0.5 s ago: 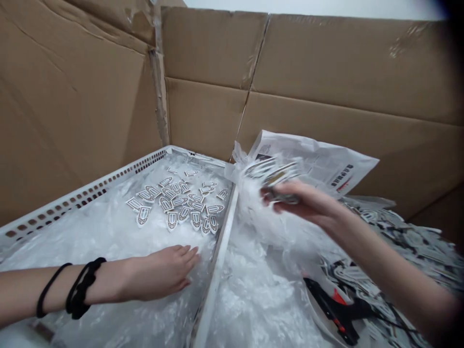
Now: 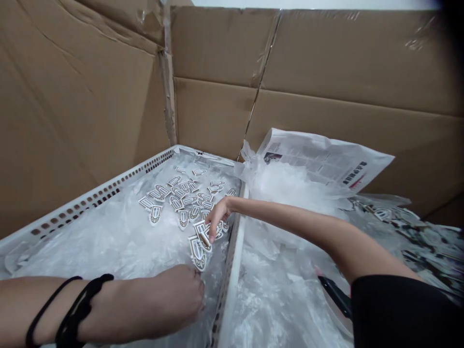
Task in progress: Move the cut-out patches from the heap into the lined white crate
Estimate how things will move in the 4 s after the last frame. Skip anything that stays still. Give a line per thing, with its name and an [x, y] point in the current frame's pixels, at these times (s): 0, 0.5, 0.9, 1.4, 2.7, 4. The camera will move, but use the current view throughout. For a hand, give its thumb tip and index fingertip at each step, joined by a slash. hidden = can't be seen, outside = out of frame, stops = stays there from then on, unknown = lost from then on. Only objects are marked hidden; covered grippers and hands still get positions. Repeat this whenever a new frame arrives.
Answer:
small handful of cut-out patches: [202, 242] [203, 257] [198, 249] [200, 251] [198, 256] [189, 257]
left hand: [196, 300]/[195, 303] [194, 255]/[202, 245] [182, 231]/[183, 228] [192, 227]/[192, 226] [187, 269]/[196, 257] [161, 275]/[168, 267]
right hand: [210, 246]/[211, 238] [216, 252]/[209, 238] [216, 244]/[212, 237] [226, 214]/[227, 216] [218, 240]/[217, 241] [207, 275]/[207, 255]

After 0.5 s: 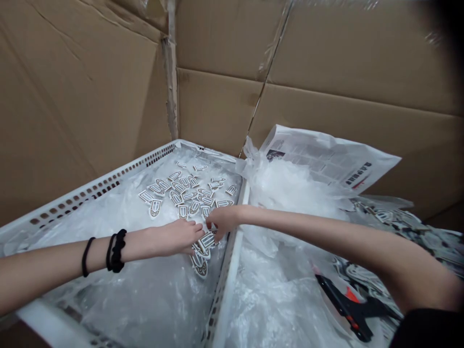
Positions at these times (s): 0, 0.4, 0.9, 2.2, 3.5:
small handful of cut-out patches: [202, 251] [197, 244] [199, 246] [197, 251] [188, 251]
left hand: [193, 249]/[201, 240] [181, 225]/[183, 223] [192, 222]/[192, 221] [186, 263]/[195, 252] [160, 268]/[167, 260]
right hand: [214, 248]/[208, 233] [215, 239]/[211, 233] [226, 210]/[227, 212] [217, 236]/[216, 237] [206, 270]/[206, 250]

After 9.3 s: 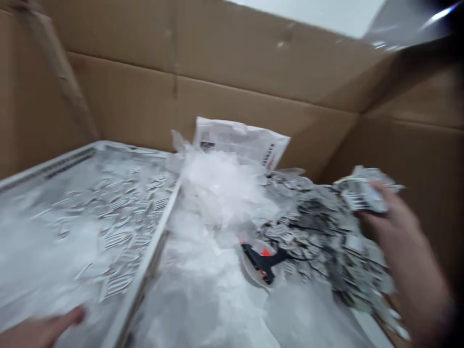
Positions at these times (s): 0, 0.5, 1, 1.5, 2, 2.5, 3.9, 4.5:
large handful of cut-out patches: hidden hidden outside [73, 340] [69, 344] [78, 344] stops
white and gold arch patch: hidden hidden hidden hidden hidden [55, 306] outside [52, 340]

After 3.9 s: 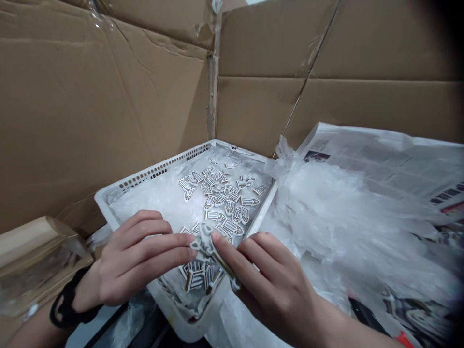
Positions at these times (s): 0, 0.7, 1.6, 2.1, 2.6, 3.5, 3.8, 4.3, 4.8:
white and gold arch patch: [218, 253] [248, 264] [264, 236] [257, 235] [251, 229] [199, 223] [195, 225] hidden hidden
white arch window patch: [202, 246] hidden [247, 266] [247, 266] [244, 262] [168, 224] [171, 228] [294, 249] [355, 311]
right hand: [237, 262]/[215, 241] [273, 285]/[242, 253] [276, 237]/[252, 234] [265, 234]/[247, 242] [257, 230]/[240, 232] [207, 221]/[206, 226] [185, 224]/[182, 223] [312, 242]/[287, 237] outside/[402, 323]

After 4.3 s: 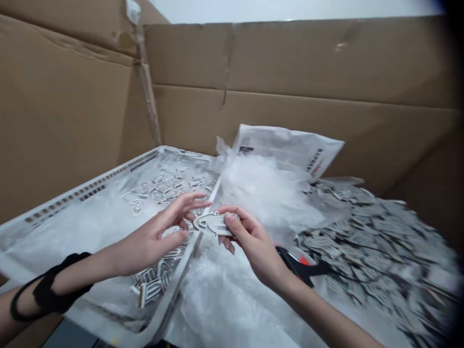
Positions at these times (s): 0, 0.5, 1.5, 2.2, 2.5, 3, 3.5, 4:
black and orange glue gun: [299, 268] [309, 270] [341, 220] [421, 198] [385, 213] [365, 223] [364, 223] [360, 226]
white arch window patch: [215, 224] [265, 254] [280, 210] [251, 153] [294, 189] [299, 194] stops
left hand: [195, 228]/[208, 205] [268, 255]/[252, 248] [292, 195]/[290, 212] [260, 148]/[251, 156] [305, 178]/[305, 193] [317, 189]/[304, 184] [314, 192]/[300, 182] [314, 193]/[301, 185]
right hand: [221, 214]/[212, 217] [317, 271]/[296, 251] [352, 205]/[328, 231] outside/[397, 199] [381, 221]/[350, 213] [349, 225]/[341, 225] [345, 226]/[341, 224] [341, 226]/[340, 225]

